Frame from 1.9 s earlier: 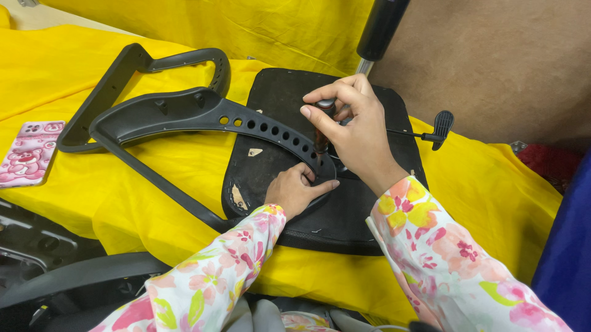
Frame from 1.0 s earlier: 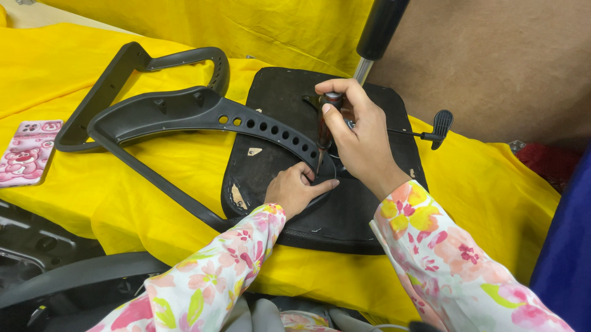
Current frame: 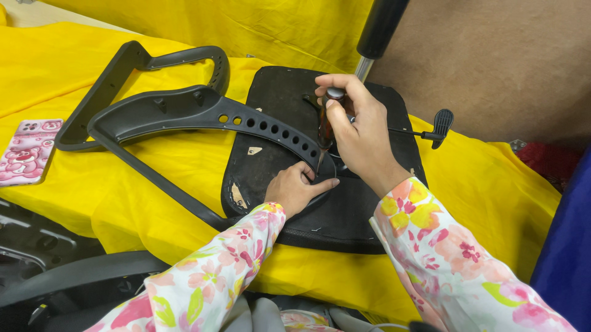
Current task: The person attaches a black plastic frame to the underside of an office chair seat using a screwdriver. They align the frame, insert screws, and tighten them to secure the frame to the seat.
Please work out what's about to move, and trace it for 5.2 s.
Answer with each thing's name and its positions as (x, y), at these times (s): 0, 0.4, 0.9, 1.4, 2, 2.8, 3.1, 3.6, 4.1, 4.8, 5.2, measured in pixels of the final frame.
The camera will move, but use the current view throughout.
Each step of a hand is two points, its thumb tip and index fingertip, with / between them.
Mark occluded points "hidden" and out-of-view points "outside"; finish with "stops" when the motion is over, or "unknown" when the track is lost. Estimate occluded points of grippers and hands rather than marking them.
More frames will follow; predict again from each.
screwdriver with dark red handle: (327, 127) (326, 128) (354, 127) (363, 163) (359, 222) stops
left hand: (338, 185)/(310, 184) (337, 185)/(311, 184) (336, 185)/(310, 185) (335, 186)/(310, 188) (316, 178)/(310, 177) (314, 176)/(311, 172) (313, 176)/(311, 173) (313, 173)/(311, 171) (308, 184)/(306, 170) (309, 174)/(314, 169) (307, 173)/(311, 170)
right hand: (329, 99)/(320, 82) (315, 121)/(317, 85) (351, 107)/(360, 71) (339, 162)/(349, 162) (326, 174)/(325, 188) stops

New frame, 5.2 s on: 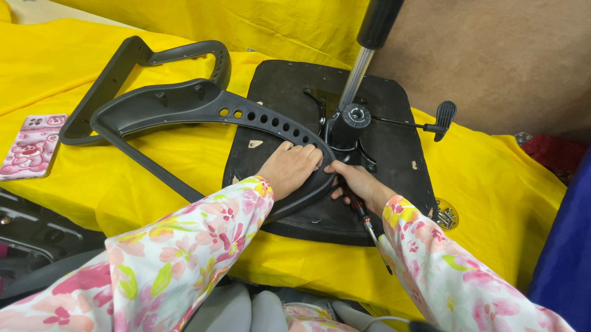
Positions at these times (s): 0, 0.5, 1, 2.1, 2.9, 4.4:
screwdriver with dark red handle: (364, 216) (363, 216) (363, 216) (364, 217) (329, 165) (446, 231)
right hand: (328, 166)/(330, 182) (328, 167)/(330, 182) (328, 167)/(332, 183) (329, 168)/(333, 183) (315, 167)/(318, 164) (444, 176)/(442, 177)

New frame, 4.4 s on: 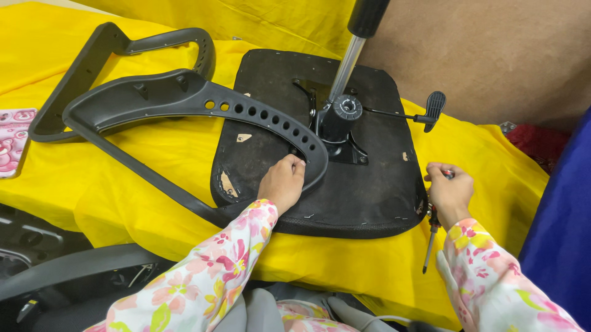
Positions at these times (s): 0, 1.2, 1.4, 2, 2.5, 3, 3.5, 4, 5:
black plastic armrest frame: (197, 99) (197, 99) (206, 87) (283, 109) (271, 114) (282, 115) (282, 115) (283, 116) (304, 137)
screwdriver with dark red handle: (434, 221) (346, 216) (357, 211) (405, 236) (407, 232) (412, 237) (416, 236) (419, 231) (444, 235)
left hand: (301, 163)/(302, 168) (302, 167)/(300, 174) (317, 163)/(314, 170) (329, 188)/(314, 145) (290, 212)/(293, 149) (283, 205)/(288, 150) (319, 189)/(292, 146) (349, 190)/(320, 165) (339, 184)/(330, 142)
right hand: (433, 167)/(431, 168) (309, 168)/(314, 171) (326, 167)/(325, 160) (385, 175)/(386, 183) (377, 175)/(380, 187) (378, 178)/(383, 194) (379, 177)/(384, 195) (384, 170)/(391, 191) (422, 181)/(427, 193)

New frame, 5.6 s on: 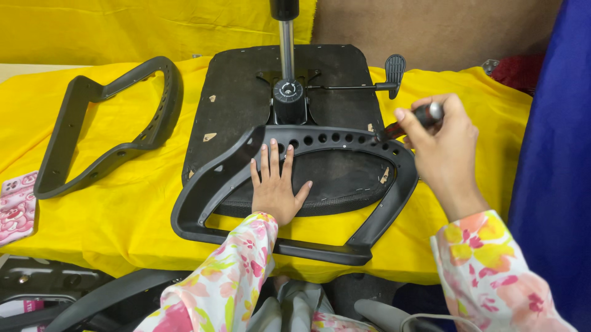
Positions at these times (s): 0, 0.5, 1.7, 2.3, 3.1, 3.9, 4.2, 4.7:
screwdriver with dark red handle: (401, 126) (389, 144) (372, 133) (367, 136) (364, 131) (360, 131) (361, 133) (369, 131)
left hand: (309, 183)/(288, 146) (310, 183)/(289, 146) (311, 183)/(291, 147) (311, 186)/(289, 147) (312, 185)/(289, 147) (257, 161)/(232, 131) (255, 155)/(235, 142) (257, 154)/(235, 146)
right hand: (401, 111)/(419, 113) (389, 140)/(406, 135) (361, 139)/(372, 124) (359, 131)/(375, 122) (356, 135)/(365, 127) (359, 135)/(365, 126) (360, 135)/(361, 125) (375, 136)/(373, 110)

